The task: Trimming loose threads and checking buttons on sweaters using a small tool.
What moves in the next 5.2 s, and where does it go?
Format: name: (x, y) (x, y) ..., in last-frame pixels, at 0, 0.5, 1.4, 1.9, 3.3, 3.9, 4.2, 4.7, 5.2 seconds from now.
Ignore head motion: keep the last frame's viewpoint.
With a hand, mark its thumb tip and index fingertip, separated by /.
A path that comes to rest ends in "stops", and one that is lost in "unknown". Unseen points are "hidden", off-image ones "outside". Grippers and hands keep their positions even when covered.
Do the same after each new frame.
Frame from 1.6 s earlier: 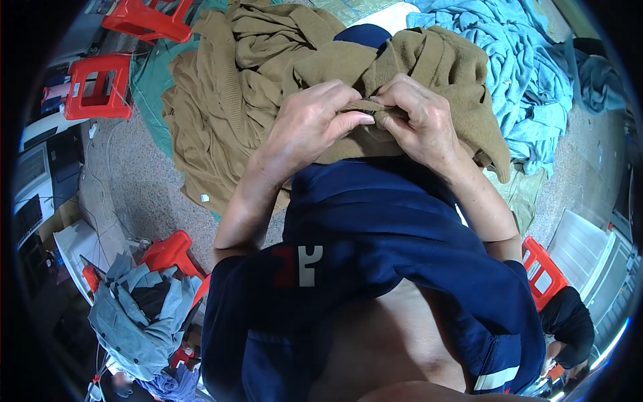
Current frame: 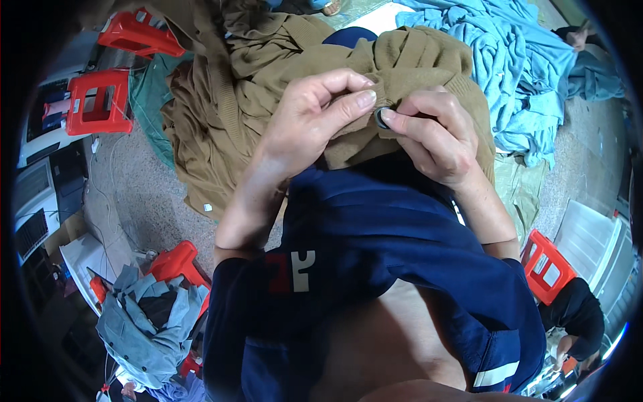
brown knit cardigan: (397, 85) (393, 82) (380, 94) (393, 91) (387, 83) (385, 88) (383, 91) (378, 99) (379, 97)
left hand: (373, 99)/(382, 96) (364, 129)/(357, 100) (310, 126)/(305, 120) (289, 123)/(279, 120) (391, 111)/(378, 89) (361, 83)/(349, 75) (341, 77)/(328, 83) (271, 133)/(270, 126) (269, 105)/(280, 99)
right hand: (392, 120)/(394, 116) (372, 116)/(360, 92) (453, 121)/(451, 110) (465, 130)/(465, 118) (395, 101)/(406, 93) (412, 88)/(417, 76) (403, 127)/(419, 110) (384, 155)/(397, 139) (384, 151)/(392, 136)

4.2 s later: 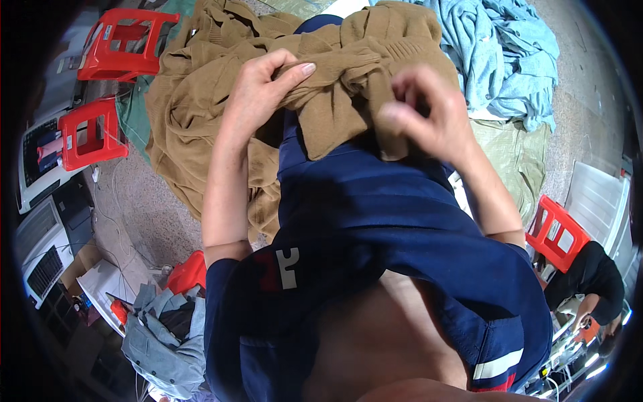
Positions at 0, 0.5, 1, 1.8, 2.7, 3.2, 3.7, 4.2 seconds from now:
brown knit cardigan: (357, 75) (355, 84) (353, 82) (398, 71) (369, 58) (370, 54) (368, 58) (368, 76)
left hand: (311, 68)/(301, 77) (252, 137)/(251, 130) (238, 112)/(250, 104) (405, 59)/(402, 48) (344, 106)/(346, 85) (349, 100)/(348, 95) (338, 108)/(344, 101) (293, 184)/(280, 71)
right hand: (381, 109)/(397, 88) (370, 140)/(382, 121) (370, 136)/(376, 119) (416, 84)/(425, 77) (375, 91)/(361, 72) (370, 93)/(379, 87) (357, 116)/(363, 110) (369, 146)/(347, 111)

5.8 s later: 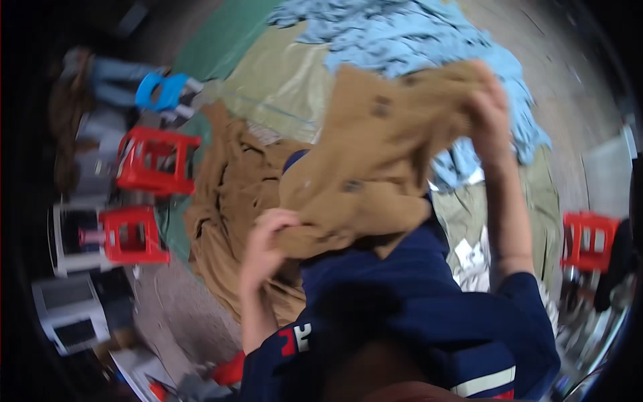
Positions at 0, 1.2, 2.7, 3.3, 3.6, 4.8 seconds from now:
brown knit cardigan: (372, 156) (293, 31) (284, 83) stops
brown knit cardigan: hidden (243, 208) (244, 261) (400, 200) (358, 178) (321, 178)
left hand: (286, 247)/(294, 224) (288, 198)/(289, 196) (288, 227)/(291, 235) (350, 222)/(362, 179) (252, 201)/(235, 169) (86, 224)/(79, 217)
right hand: (455, 96)/(442, 71) (307, 22)/(306, 23) (332, 184)/(325, 182) (258, 106)/(246, 82) (486, 47)/(472, 34) unknown

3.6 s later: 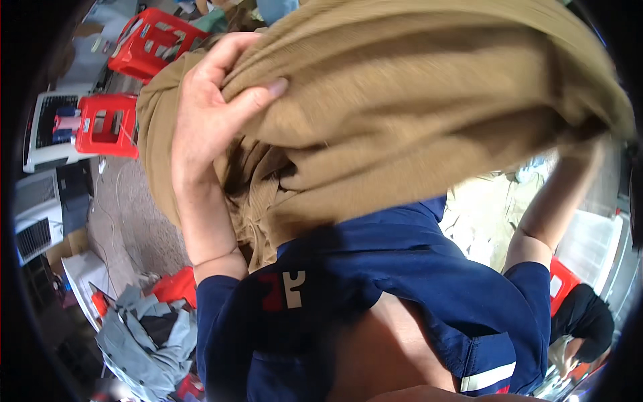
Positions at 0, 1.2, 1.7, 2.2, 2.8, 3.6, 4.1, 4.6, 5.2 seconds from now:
brown knit cardigan: (402, 106) (344, 97) (393, 103) (292, 43) (278, 95) (258, 90) (241, 80) (394, 87) (362, 125)
left hand: (281, 82)/(274, 44) (65, 87)/(60, 82) unknown

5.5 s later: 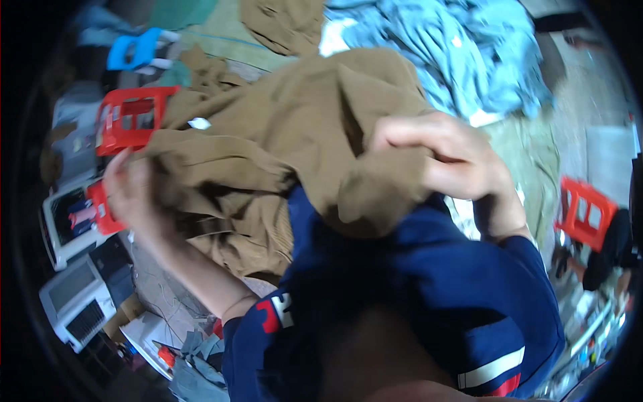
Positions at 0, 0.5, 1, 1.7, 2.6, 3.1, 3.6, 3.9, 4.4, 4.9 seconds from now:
brown knit cardigan: (311, 136) (258, 128) hidden (353, 148) (356, 150) (325, 161) (307, 158) (321, 158) (354, 148) (281, 152)
left hand: (141, 158)/(132, 149) (282, 64)/(295, 48) unknown
right hand: (405, 173)/(378, 161) (433, 80)/(430, 73) unknown

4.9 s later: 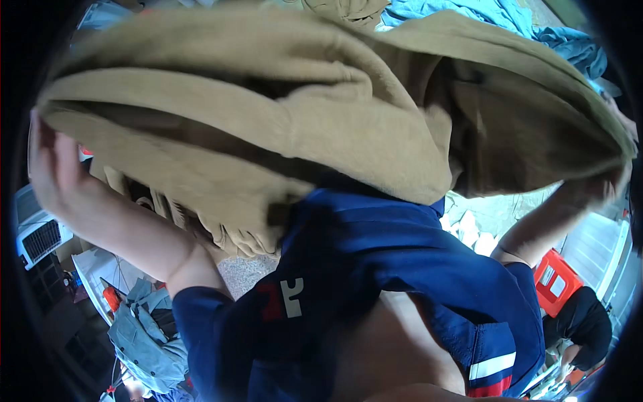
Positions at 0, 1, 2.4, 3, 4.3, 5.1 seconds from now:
brown knit cardigan: (337, 116) (364, 104) (375, 115) (363, 94) (367, 94) (374, 104)
left hand: (78, 109)/(77, 91) (374, 148)/(375, 128) (295, 156)/(276, 151) (356, 120)/(354, 115) (355, 135)/(347, 132) (313, 134)/(301, 124)
right hand: (622, 160)/(621, 131) (380, 145)/(384, 140) (442, 147)/(445, 134) (380, 142)/(383, 132) (371, 128)/(376, 131) (427, 143)/(428, 136)

